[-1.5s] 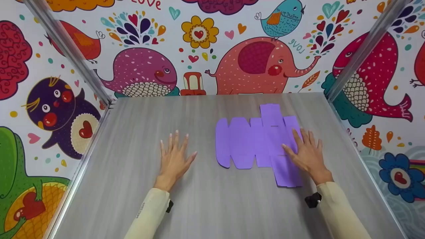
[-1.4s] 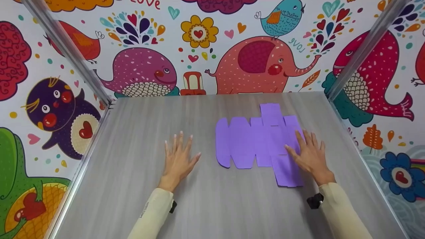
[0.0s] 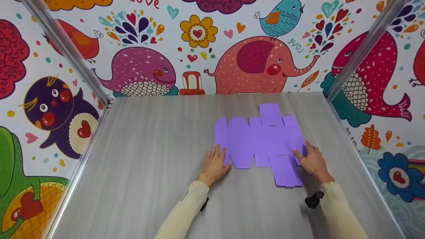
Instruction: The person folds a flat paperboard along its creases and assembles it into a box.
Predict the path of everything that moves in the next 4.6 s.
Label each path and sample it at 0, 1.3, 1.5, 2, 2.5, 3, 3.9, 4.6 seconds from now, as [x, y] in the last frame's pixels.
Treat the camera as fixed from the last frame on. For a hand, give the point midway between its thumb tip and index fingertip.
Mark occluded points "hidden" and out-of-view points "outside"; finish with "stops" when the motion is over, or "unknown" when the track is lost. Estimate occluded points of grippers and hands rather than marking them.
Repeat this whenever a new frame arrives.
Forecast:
purple paperboard box blank: [260, 142] [261, 142] [261, 142] [259, 141] [257, 141] [250, 140] [240, 141] [235, 142]
left hand: [228, 158] [227, 160] [227, 160] [225, 165] [224, 174] [228, 180] [227, 181] [231, 168]
right hand: [300, 148] [304, 155] [303, 154] [303, 144] [298, 135] [288, 127] [269, 116] [258, 114]

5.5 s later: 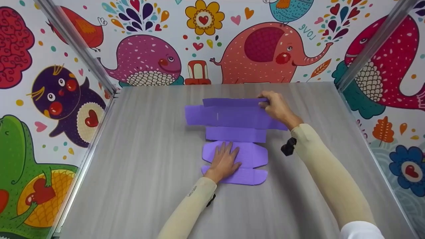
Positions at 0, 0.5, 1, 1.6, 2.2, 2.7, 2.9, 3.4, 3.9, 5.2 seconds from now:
purple paperboard box blank: [236, 134] [234, 135] [234, 135] [234, 135] [236, 136] [236, 137] [235, 137] [236, 139] [236, 140] [236, 143]
right hand: [258, 106] [256, 108] [257, 109] [256, 110] [255, 115] [254, 117] [254, 116] [251, 120] [247, 124] [241, 128]

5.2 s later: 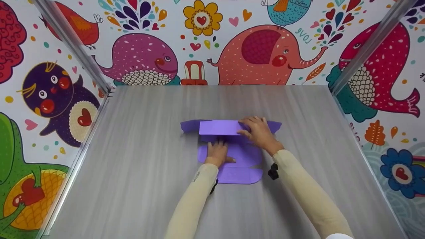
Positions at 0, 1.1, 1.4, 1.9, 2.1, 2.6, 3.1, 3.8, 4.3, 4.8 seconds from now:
left hand: [231, 154] [226, 145] [217, 136] [213, 136] [214, 136] [215, 136] [213, 137] [200, 140] [202, 141] [206, 139]

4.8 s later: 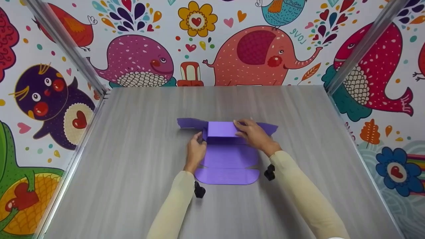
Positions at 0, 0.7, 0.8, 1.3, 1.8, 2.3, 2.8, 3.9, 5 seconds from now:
left hand: [202, 140] [206, 141] [207, 141] [209, 142] [208, 141] [203, 141] [186, 126] [184, 134] [193, 146]

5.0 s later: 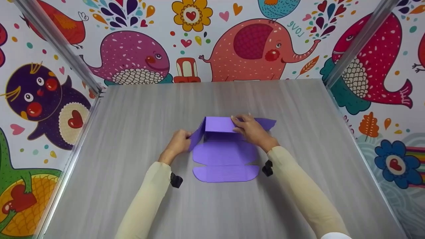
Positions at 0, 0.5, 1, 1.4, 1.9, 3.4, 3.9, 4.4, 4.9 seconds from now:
left hand: [190, 144] [195, 145] [209, 149] [211, 146] [207, 143] [206, 133] stops

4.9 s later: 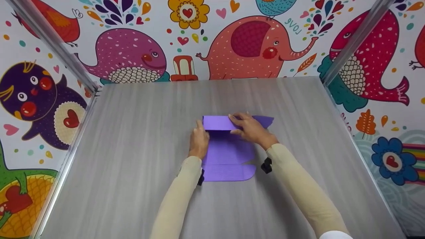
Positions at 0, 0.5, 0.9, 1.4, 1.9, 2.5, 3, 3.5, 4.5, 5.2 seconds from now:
left hand: [203, 131] [203, 131] [203, 131] [209, 122] [216, 119] [219, 120] stops
right hand: [230, 126] [229, 126] [229, 126] [229, 126] [229, 125] [229, 126] [235, 125] [242, 124] [241, 132] [240, 132]

